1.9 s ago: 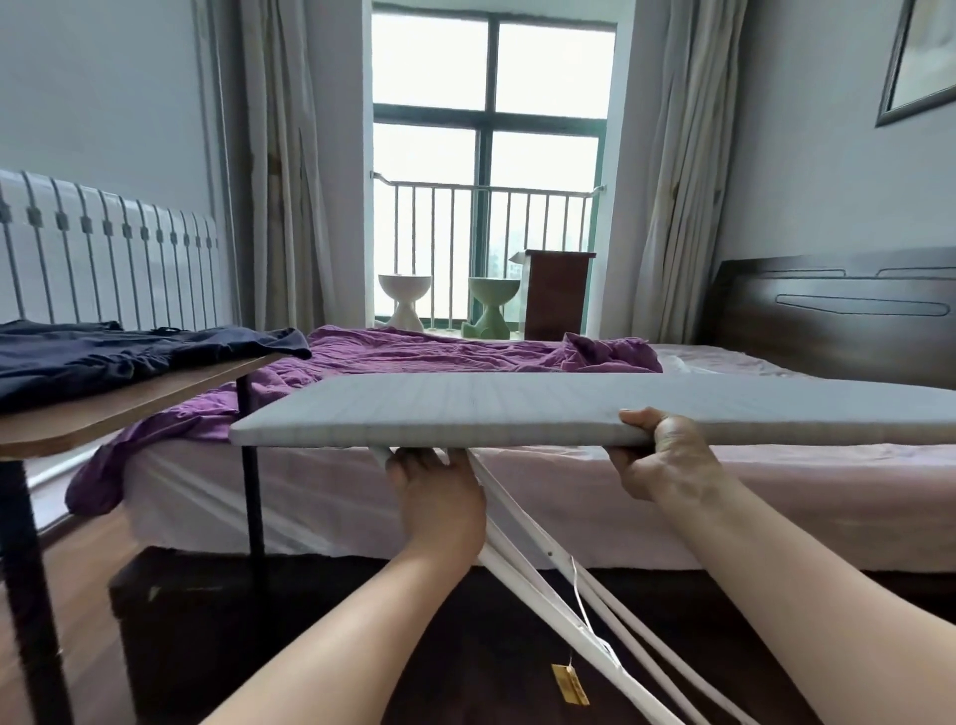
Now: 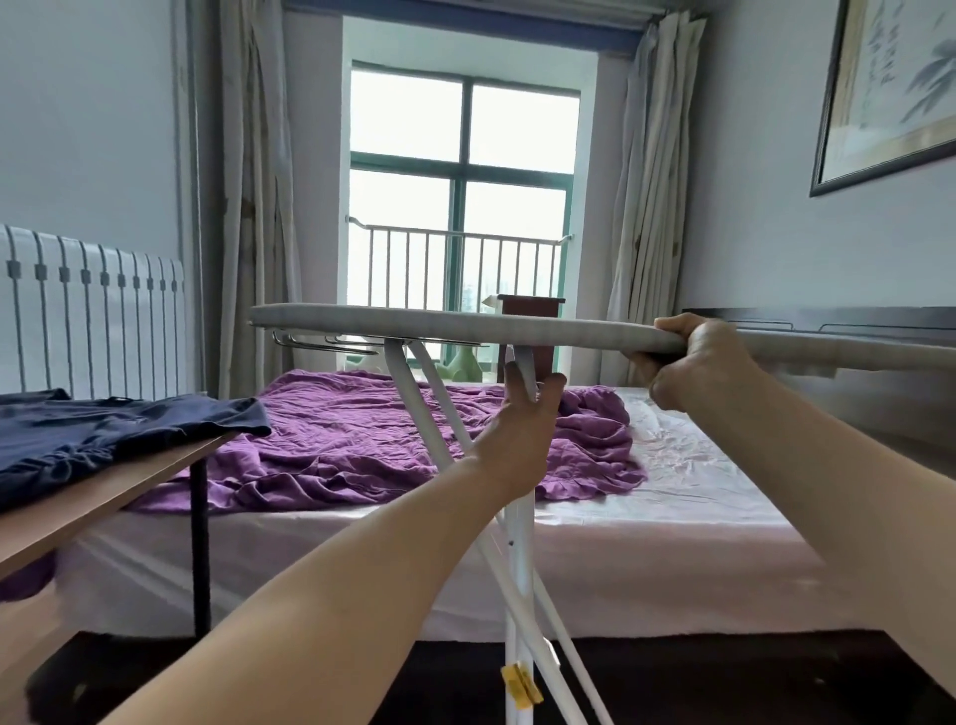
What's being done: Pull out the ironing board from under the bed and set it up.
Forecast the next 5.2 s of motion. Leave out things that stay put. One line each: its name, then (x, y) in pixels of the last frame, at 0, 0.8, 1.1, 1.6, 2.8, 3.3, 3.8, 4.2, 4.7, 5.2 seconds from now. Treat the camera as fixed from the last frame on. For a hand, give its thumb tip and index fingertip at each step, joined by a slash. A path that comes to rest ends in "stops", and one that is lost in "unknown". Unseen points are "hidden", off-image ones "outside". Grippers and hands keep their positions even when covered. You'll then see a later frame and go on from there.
grey ironing board with white legs: (657, 338) (675, 340) (667, 341) (663, 342) (660, 331) (629, 358) (626, 415) (625, 419) (653, 430) (643, 428)
left hand: (541, 420)/(556, 366) (552, 338)/(580, 302) (503, 319)/(508, 311) (516, 316)/(523, 304) (505, 334)/(524, 319) (479, 356)/(486, 342) (459, 443)/(469, 430) (465, 446)/(474, 436) (494, 447)/(480, 417) (511, 454)/(479, 432)

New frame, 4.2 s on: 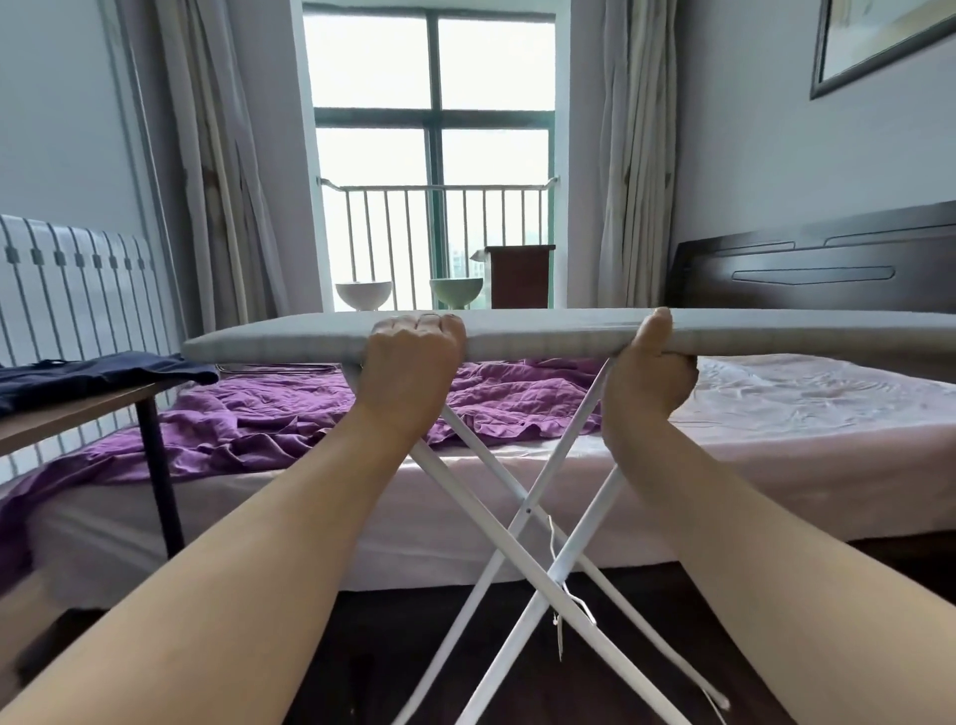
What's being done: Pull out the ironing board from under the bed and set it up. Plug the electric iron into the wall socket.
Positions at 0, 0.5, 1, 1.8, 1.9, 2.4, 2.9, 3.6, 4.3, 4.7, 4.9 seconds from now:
grey ironing board with white legs: (612, 332) (641, 334) (631, 333) (619, 340) stops
left hand: (424, 365)/(435, 352) (456, 360)/(437, 327) (474, 363)/(436, 343) (447, 327)/(433, 293) (448, 333)/(432, 305) (454, 253)/(434, 249) (513, 47)/(508, 68) outside outside outside outside
right hand: (663, 311)/(660, 332) (535, 329)/(535, 342) (510, 313)/(517, 333) (467, 317)/(491, 283) (469, 322)/(491, 295) (526, 237)/(547, 236) outside/(646, 22) outside outside outside outside

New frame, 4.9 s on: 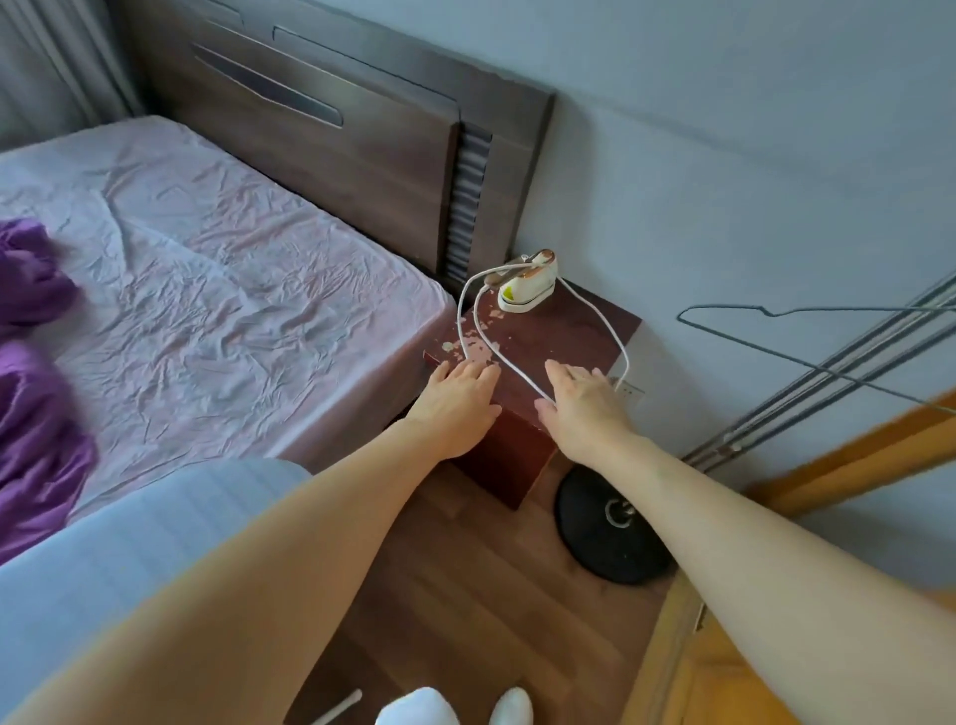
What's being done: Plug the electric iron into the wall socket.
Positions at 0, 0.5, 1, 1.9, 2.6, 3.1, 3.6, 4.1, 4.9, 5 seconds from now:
white iron plug with cord: (476, 382) (476, 382) (478, 372) (680, 379) (626, 407) (620, 401) stops
left hand: (498, 400)/(497, 362) (465, 385)/(468, 373) (468, 370)/(467, 351) (632, 424)/(640, 408) (605, 423)/(621, 406) (596, 421)/(617, 399) (602, 418)/(619, 398) (614, 414)/(620, 393) (633, 388)/(636, 369) (640, 386)/(644, 367)
right hand: (538, 395)/(548, 358) (499, 370)/(493, 359) (482, 363)/(472, 365) (673, 382)/(663, 387) (620, 413)/(612, 416) (617, 403)/(606, 408) (617, 403)/(610, 411) (620, 396)/(615, 401) (648, 381)/(642, 400) (655, 378)/(649, 398)

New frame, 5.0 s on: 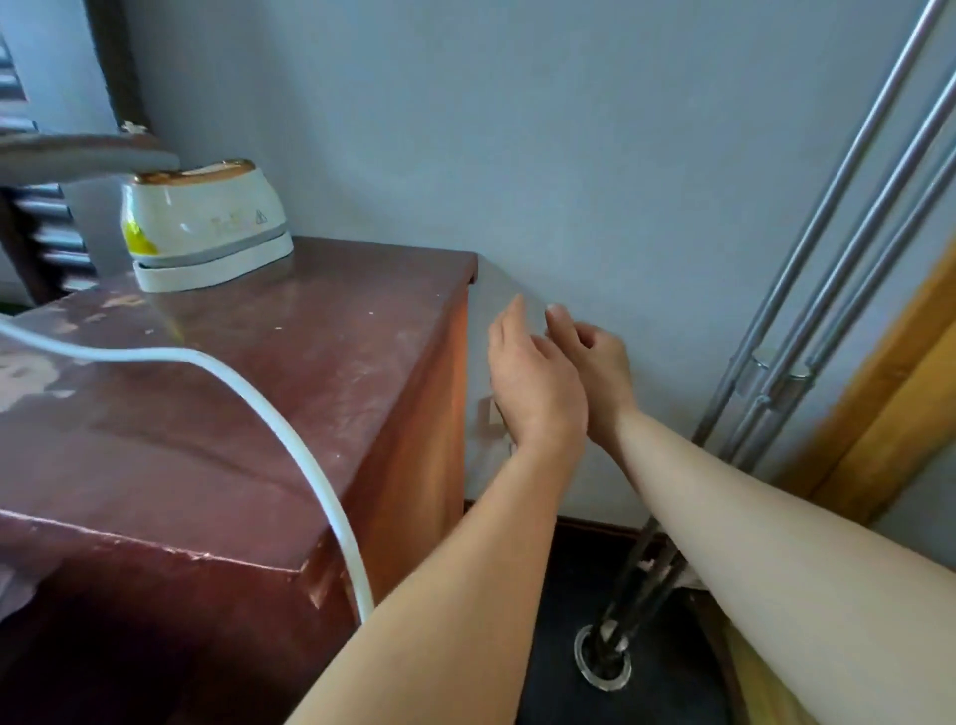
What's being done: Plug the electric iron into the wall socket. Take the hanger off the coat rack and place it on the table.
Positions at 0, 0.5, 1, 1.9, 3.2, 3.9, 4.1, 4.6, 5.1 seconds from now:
white iron plug with cord: (509, 408) (505, 386) (505, 386) (505, 386) (505, 386) hidden hidden hidden hidden
left hand: (523, 335)/(512, 295) (320, 50)/outside unknown
right hand: (546, 307)/(553, 362) (380, 27)/(400, 120) unknown

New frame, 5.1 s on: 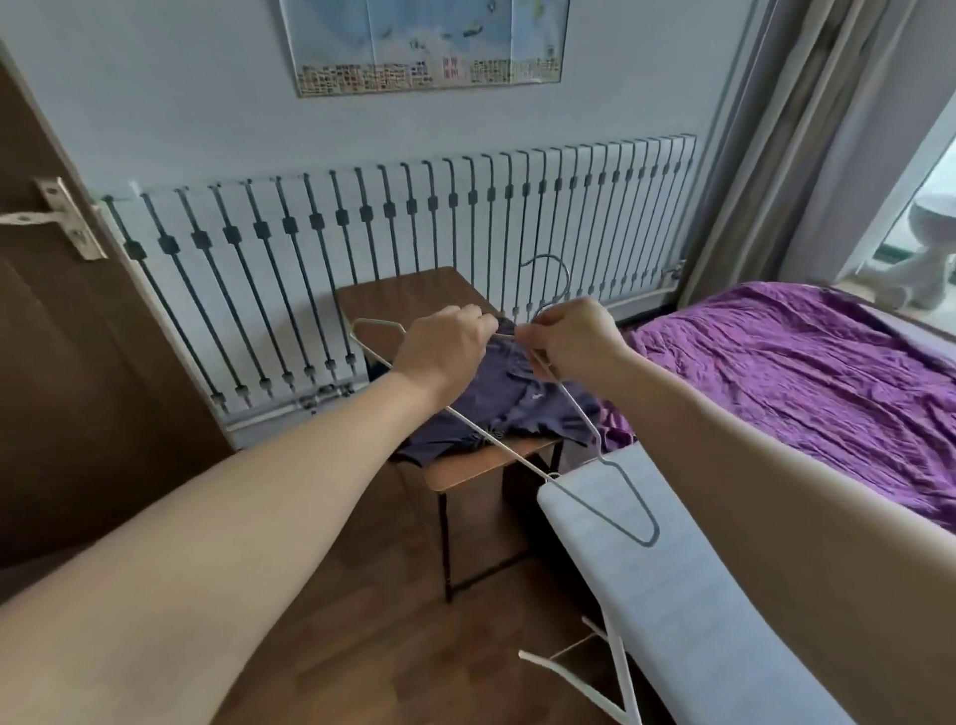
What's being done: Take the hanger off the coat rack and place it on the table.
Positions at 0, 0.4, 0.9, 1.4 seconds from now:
pale green wire hanger: (505, 401) (394, 318) (339, 272) (372, 265)
left hand: (472, 330)/(478, 335) (354, 261)/(364, 270) (320, 227)/(327, 236) (367, 234)/(372, 241)
right hand: (517, 329)/(525, 348) (389, 263)/(400, 270) (342, 230)/(356, 242) (381, 235)/(386, 243)

